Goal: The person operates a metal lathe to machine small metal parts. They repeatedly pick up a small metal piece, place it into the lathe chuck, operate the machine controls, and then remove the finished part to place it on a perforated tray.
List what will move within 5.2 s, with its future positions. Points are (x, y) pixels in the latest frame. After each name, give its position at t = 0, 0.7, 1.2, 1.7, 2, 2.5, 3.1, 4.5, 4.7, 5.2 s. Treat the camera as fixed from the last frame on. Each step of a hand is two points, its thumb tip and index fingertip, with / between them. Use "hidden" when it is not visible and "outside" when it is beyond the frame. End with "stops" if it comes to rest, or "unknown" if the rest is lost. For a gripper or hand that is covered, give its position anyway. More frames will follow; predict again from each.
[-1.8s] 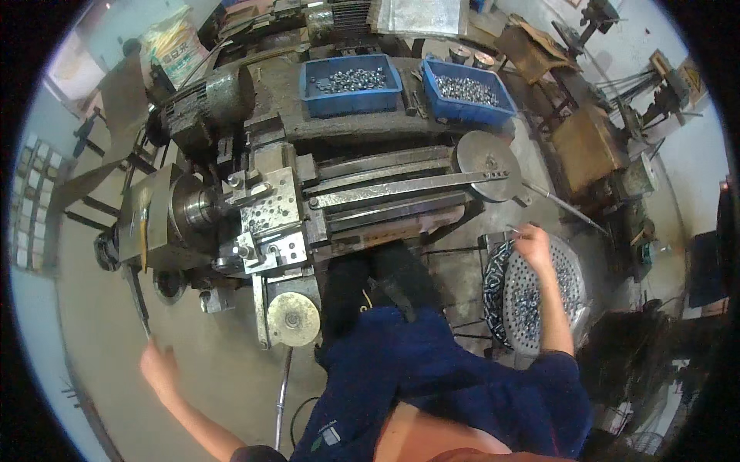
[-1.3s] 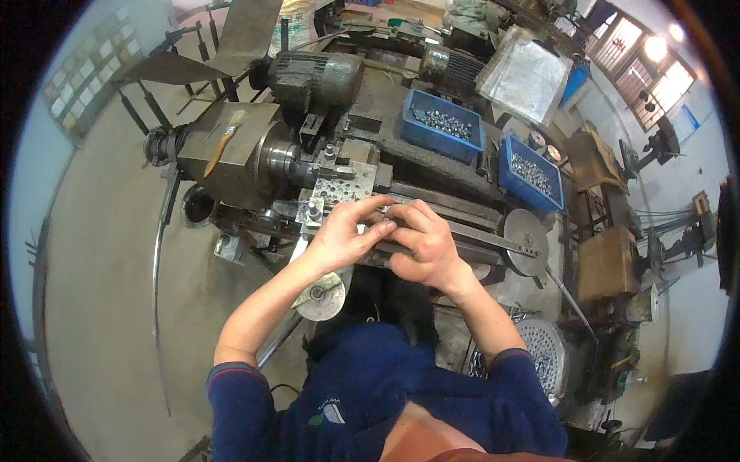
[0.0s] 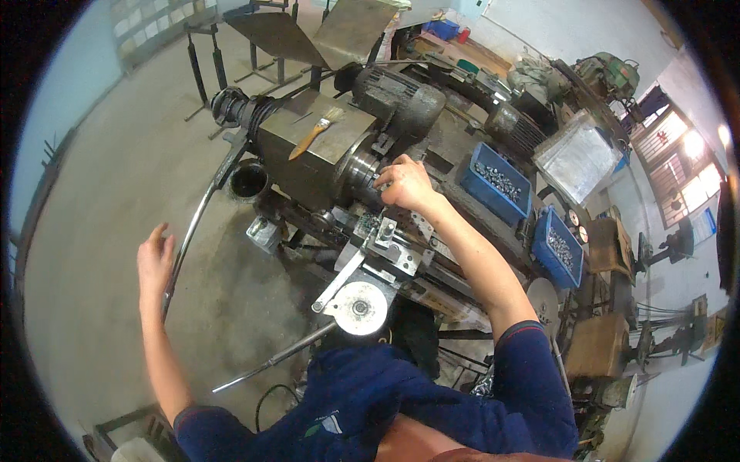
long steel collet lever: (194, 222) (192, 222) (161, 190) (175, 187) stops
steel feed lever with large grey disc: (557, 352) (557, 352) (557, 352) (557, 352) (557, 352) (549, 354) (534, 360) (555, 350) stops
lathe carriage with tool plate: (407, 229) (407, 229) (407, 229) (407, 229) (407, 229) (385, 221) (376, 215) (402, 223) stops
small lathe switch handle: (258, 232) (258, 232) (258, 232) (258, 229) (256, 226) (274, 231) (274, 231) (257, 226) stops
left hand: (169, 237)/(165, 225) (188, 242)/(179, 249) (144, 206)/(143, 201) (255, 239)/(250, 227) (250, 237)/(247, 228) (285, 338)/(287, 324) (303, 342)/(303, 337) (250, 231)/(241, 222) (261, 226)/(250, 228) (257, 234)/(248, 227)
right hand: (390, 198)/(379, 186) (387, 195)/(380, 189) (384, 192)/(382, 186) (505, 277)/(506, 260) (542, 333)/(545, 325) (551, 368)/(556, 364) (521, 388)/(532, 384) (543, 371)/(554, 367) (535, 377)/(538, 376) (542, 285)/(545, 271)

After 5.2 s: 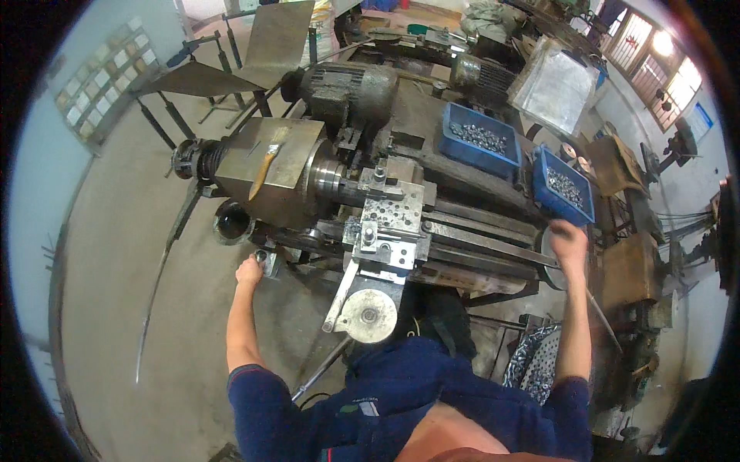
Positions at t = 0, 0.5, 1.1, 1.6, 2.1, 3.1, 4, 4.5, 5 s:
long steel collet lever: (165, 254) (162, 257) (195, 256) (195, 231) (251, 228) (195, 282) stops
small shiny metal part: (347, 181) (335, 180) (444, 160) hidden hidden hidden hidden hidden hidden
small shiny metal part: hidden hidden hidden hidden hidden (477, 268) (397, 236) (356, 187) (352, 183)
left hand: (263, 263)/(253, 259) (154, 298)/(144, 297) (201, 294)/(199, 293) (197, 281)/(194, 277) (246, 293)/(241, 288) (413, 269)/(411, 255) (384, 230)/(404, 247) (262, 230)/(283, 236) (180, 312)/(180, 313)
right hand: (556, 237)/(555, 221) (351, 195)/(347, 191) (448, 167)/(453, 163) (527, 227)/(530, 207) (547, 373)/(546, 375) (480, 301)/(474, 278) (419, 266)/(400, 250) (370, 202)/(360, 191) (370, 193)/(357, 187)

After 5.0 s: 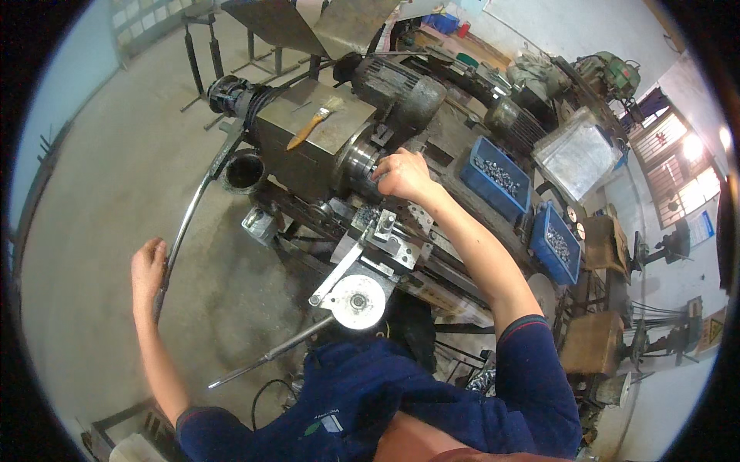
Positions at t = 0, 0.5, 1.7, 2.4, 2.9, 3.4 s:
long steel collet lever: (188, 217) (189, 208) (181, 178) stops
steel feed lever with large grey disc: (561, 351) (561, 351) (561, 351) (548, 352) (530, 357) (534, 353)
lathe carriage with tool plate: (407, 222) (407, 222) (407, 222) (387, 210) (394, 211) (393, 212)
left hand: (161, 242)/(160, 244) (178, 240)/(169, 240) (242, 218)/(237, 215) (277, 301)/(275, 283) (306, 338)/(306, 331) (294, 334)/(298, 329)
right hand: (390, 188)/(379, 179) (388, 186)/(380, 179) (535, 317)/(538, 309) (544, 361)/(548, 361) (521, 376)/(526, 376) (527, 368)/(538, 365)

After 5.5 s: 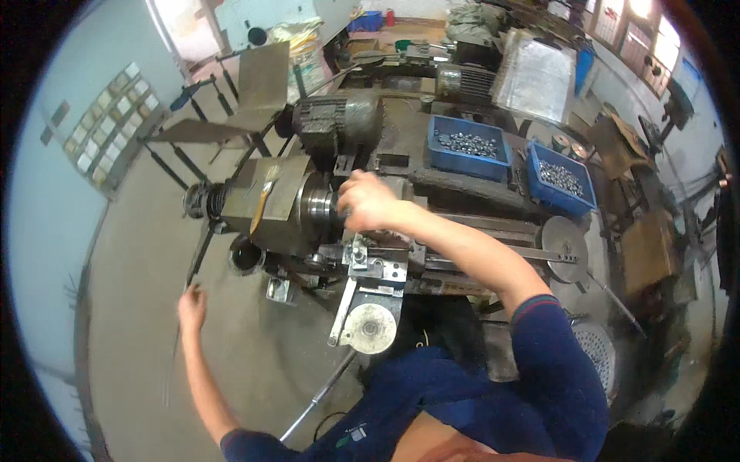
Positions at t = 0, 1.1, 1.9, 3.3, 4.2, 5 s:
long steel collet lever: (188, 285) (210, 292) (212, 281) (219, 281) (202, 323) (208, 317)
small shiny metal part: (340, 207) (348, 187) hidden hidden hidden hidden
small shiny metal part: hidden hidden hidden (562, 297) (386, 254) (339, 210)
left hand: (206, 292)/(201, 284) (220, 329)/(219, 327) (218, 323)/(218, 323) (233, 309)/(222, 294) (389, 257)/(389, 232) (218, 352)/(206, 347)
right hand: (361, 220)/(354, 209) (360, 194)/(362, 189) (560, 250)/(561, 238) (558, 312)/(558, 300) (411, 287)/(397, 279) (351, 216)/(345, 215)

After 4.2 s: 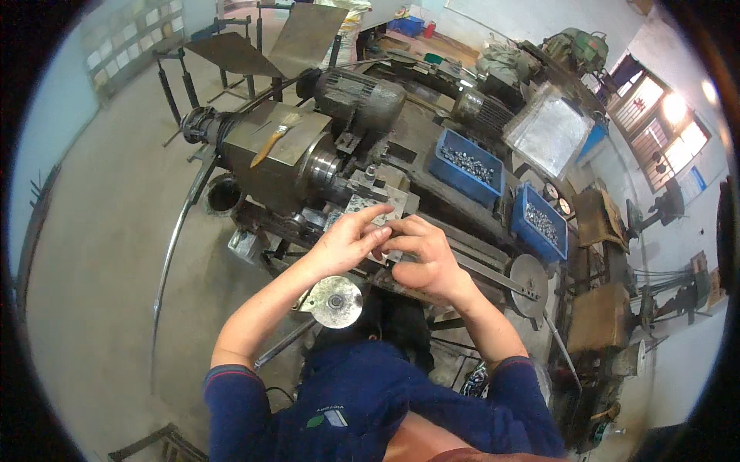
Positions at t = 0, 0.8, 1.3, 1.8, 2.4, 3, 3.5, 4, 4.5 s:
long steel collet lever: (175, 237) (174, 240) (154, 227) (149, 206) (155, 209) stops
steel feed lever with large grey disc: (552, 327) (552, 327) (552, 327) (552, 327) (552, 327) (548, 337) (529, 342) (538, 338) (554, 322)
lathe carriage with tool plate: (376, 208) (376, 208) (376, 208) (376, 208) (376, 208) (357, 217) (356, 212) (350, 213) (342, 222)
small shiny metal part: (385, 229) (341, 179) (346, 182) (342, 178) stops
left hand: (387, 233)/(392, 211) (169, 283)/(158, 274) (137, 255)/(134, 253) (144, 221)/(138, 215) (228, 240)/(225, 239) (251, 306)/(249, 293) (290, 342)/(287, 336) (285, 341)/(285, 338) (278, 320)/(278, 319)
right hand: (400, 266)/(390, 255) (351, 188)/(345, 185) (352, 189)/(349, 185) (349, 189)/(346, 185) (518, 294)/(520, 281) (549, 347)/(555, 341) (524, 366)/(533, 362) (542, 352)/(550, 348) (552, 329)/(568, 322)

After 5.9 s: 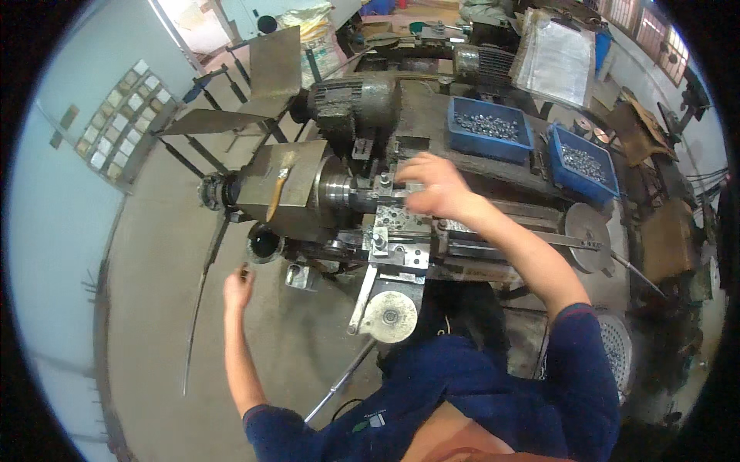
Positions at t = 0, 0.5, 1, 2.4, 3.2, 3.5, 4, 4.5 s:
long steel collet lever: (202, 278) (224, 292) (228, 279) (245, 243) (225, 302) stops
small shiny metal part: (356, 193) (347, 194) (471, 152) hidden hidden hidden hidden hidden
small shiny metal part: hidden hidden hidden (580, 360) (449, 246) (422, 245) (373, 231) (363, 219)
left hand: (252, 272)/(245, 263) (238, 327)/(225, 334) (240, 311)/(241, 308) (243, 288)/(239, 281) (447, 252)/(447, 250) (423, 242)/(424, 256) (369, 229)/(378, 244) (343, 222)/(356, 239)
right hand: (417, 198)/(405, 179) (363, 206)/(361, 196) (473, 157)/(473, 151) (580, 361)/(582, 360) (460, 288)/(446, 265) (437, 275)/(425, 264) (396, 265)/(379, 251) (387, 238)/(372, 224)

